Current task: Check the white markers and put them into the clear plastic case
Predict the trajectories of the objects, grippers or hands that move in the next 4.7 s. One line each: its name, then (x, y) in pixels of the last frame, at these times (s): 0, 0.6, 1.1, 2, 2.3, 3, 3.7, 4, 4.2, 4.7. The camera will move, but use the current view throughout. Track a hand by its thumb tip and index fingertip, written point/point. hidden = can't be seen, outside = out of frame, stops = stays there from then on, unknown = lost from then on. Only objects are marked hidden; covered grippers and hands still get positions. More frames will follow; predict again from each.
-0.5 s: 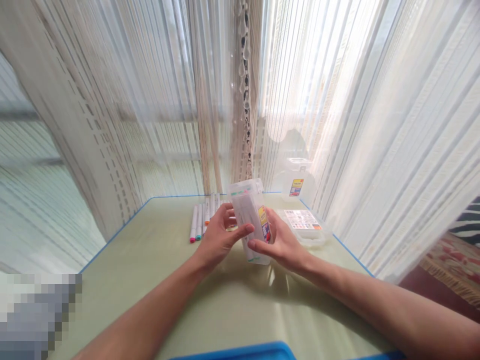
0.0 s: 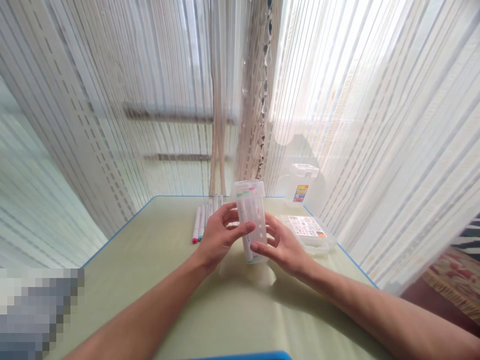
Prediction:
clear plastic case filled with markers: (253, 220) (250, 214) (253, 212) (258, 214) (254, 215) (255, 218) (257, 210) (261, 213) (263, 216) (256, 216)
left hand: (256, 226)/(247, 207) (251, 219)/(256, 215) (247, 217)/(252, 211) (250, 218)/(246, 218) (248, 217)/(257, 218) (254, 224)/(237, 227) (260, 234)/(254, 210) (262, 239)/(253, 212) (262, 241)/(253, 211) (256, 227)/(249, 212)
right hand: (251, 246)/(251, 213) (266, 223)/(252, 212) (261, 233)/(257, 208) (256, 248)/(258, 218) (264, 244)/(255, 209) (253, 248)/(256, 225) (261, 236)/(260, 212) (261, 234)/(260, 214) (262, 235)/(261, 217) (264, 236)/(256, 211)

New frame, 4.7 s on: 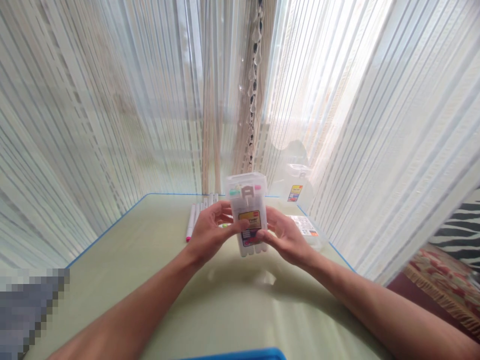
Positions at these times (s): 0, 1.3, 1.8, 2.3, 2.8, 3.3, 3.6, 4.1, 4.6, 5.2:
clear plastic case filled with markers: (250, 214) (256, 210) (268, 178) (287, 143) (291, 149) (276, 171) (274, 178) (274, 181) stops
left hand: (250, 224)/(243, 210) (250, 239)/(244, 210) (261, 161)/(255, 186) (282, 108)/(267, 149) (288, 137)/(273, 158) (278, 180)/(268, 173) (278, 186)/(268, 181) (275, 186)/(264, 181) (274, 190)/(257, 181) (255, 210)/(253, 203)
right hand: (258, 233)/(250, 209) (253, 235)/(252, 214) (268, 169)/(255, 194) (292, 119)/(266, 149) (288, 143)/(276, 163) (271, 181)/(267, 178) (271, 187)/(270, 191) (270, 187)/(275, 197) (274, 190)/(280, 201) (295, 199)/(290, 201)

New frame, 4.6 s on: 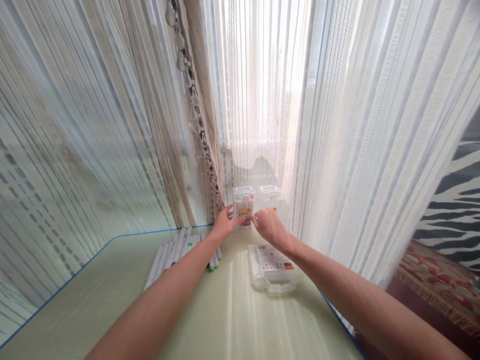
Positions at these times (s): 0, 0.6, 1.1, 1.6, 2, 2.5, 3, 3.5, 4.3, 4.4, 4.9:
empty clear plastic case with hinged lid: (269, 200) (269, 200) (269, 200) (269, 200) (269, 200) (269, 200) (269, 200) (269, 200) (263, 208) (234, 251) (188, 296)
left hand: (248, 217)/(234, 206) (226, 245)/(225, 236) unknown
right hand: (249, 216)/(255, 227) (267, 227)/(264, 228) (243, 226)/(246, 223) (245, 226)/(248, 222) (245, 223)/(248, 219) (243, 242)/(238, 241) (243, 239)/(238, 243) (275, 202)/(272, 191) (253, 196)/(258, 171) (226, 217)/(229, 197) (201, 258)/(198, 240)

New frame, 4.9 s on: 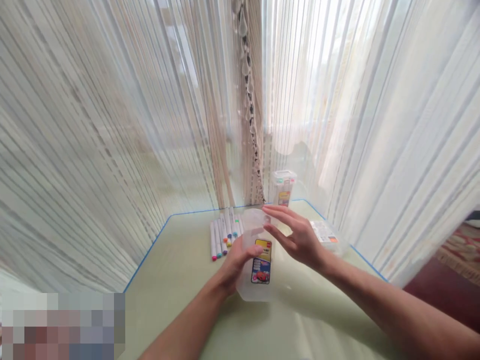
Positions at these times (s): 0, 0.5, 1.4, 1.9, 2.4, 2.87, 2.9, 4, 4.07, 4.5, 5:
empty clear plastic case with hinged lid: (257, 256) (262, 268) (273, 272) (268, 276) (267, 272) (275, 278) (277, 278) (246, 235) (245, 233) (255, 247) (268, 263)
left hand: (265, 249)/(268, 231) (270, 257)/(270, 237) (278, 267)/(277, 247) (272, 256)/(276, 236) (280, 264)/(274, 240) (284, 297)/(280, 260) (284, 299)/(280, 262) (214, 219)/(227, 220) (213, 220)/(229, 218) (242, 231)/(249, 228) (258, 243)/(265, 237)
right hand: (267, 228)/(261, 214) (268, 231)/(267, 223) (275, 245)/(271, 239) (278, 259)/(267, 254) (277, 251)/(271, 224) (307, 224)/(286, 224) (305, 221)/(287, 223) (275, 237)/(271, 226) (273, 242)/(271, 230) (268, 272)/(275, 272) (288, 269)/(300, 269)

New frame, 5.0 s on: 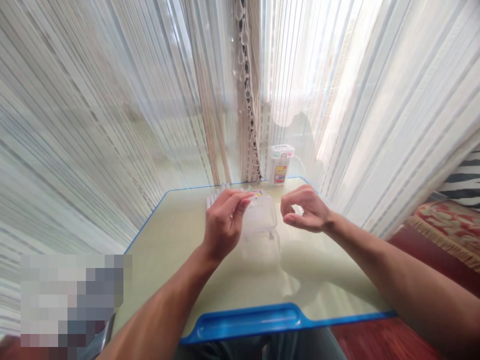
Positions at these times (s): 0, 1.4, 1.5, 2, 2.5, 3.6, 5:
empty clear plastic case with hinged lid: (259, 220) (275, 233) (271, 234) stops
white marker with pink ends: (209, 203) (209, 203) (209, 203) (209, 203) (190, 200) (255, 195) (285, 199)
left hand: (249, 201)/(257, 198) (252, 210)/(263, 204) (236, 201)/(249, 198) (207, 209)/(203, 209) (203, 207)/(197, 204) (242, 195)/(243, 194) (260, 206)/(265, 195)

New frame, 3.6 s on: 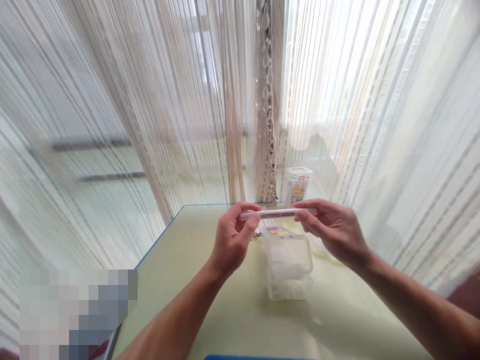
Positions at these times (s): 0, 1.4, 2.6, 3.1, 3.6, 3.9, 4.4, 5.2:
white marker with pink ends: (278, 213) (313, 218) (287, 211) (283, 212) (283, 210) (282, 210) (281, 210) (284, 203)
left hand: (259, 214)/(260, 213) (279, 226)/(284, 216) (256, 218)/(263, 214) (258, 212)/(262, 214) (261, 214)/(264, 213) (254, 213)/(263, 211) (258, 212)/(262, 210) (245, 204)/(255, 202)
right hand: (296, 212)/(293, 209) (288, 227)/(284, 221) (305, 208)/(300, 209) (306, 209)/(299, 209) (305, 206)/(299, 204) (308, 205)/(299, 204) (305, 205)/(298, 205) (316, 194)/(296, 195)

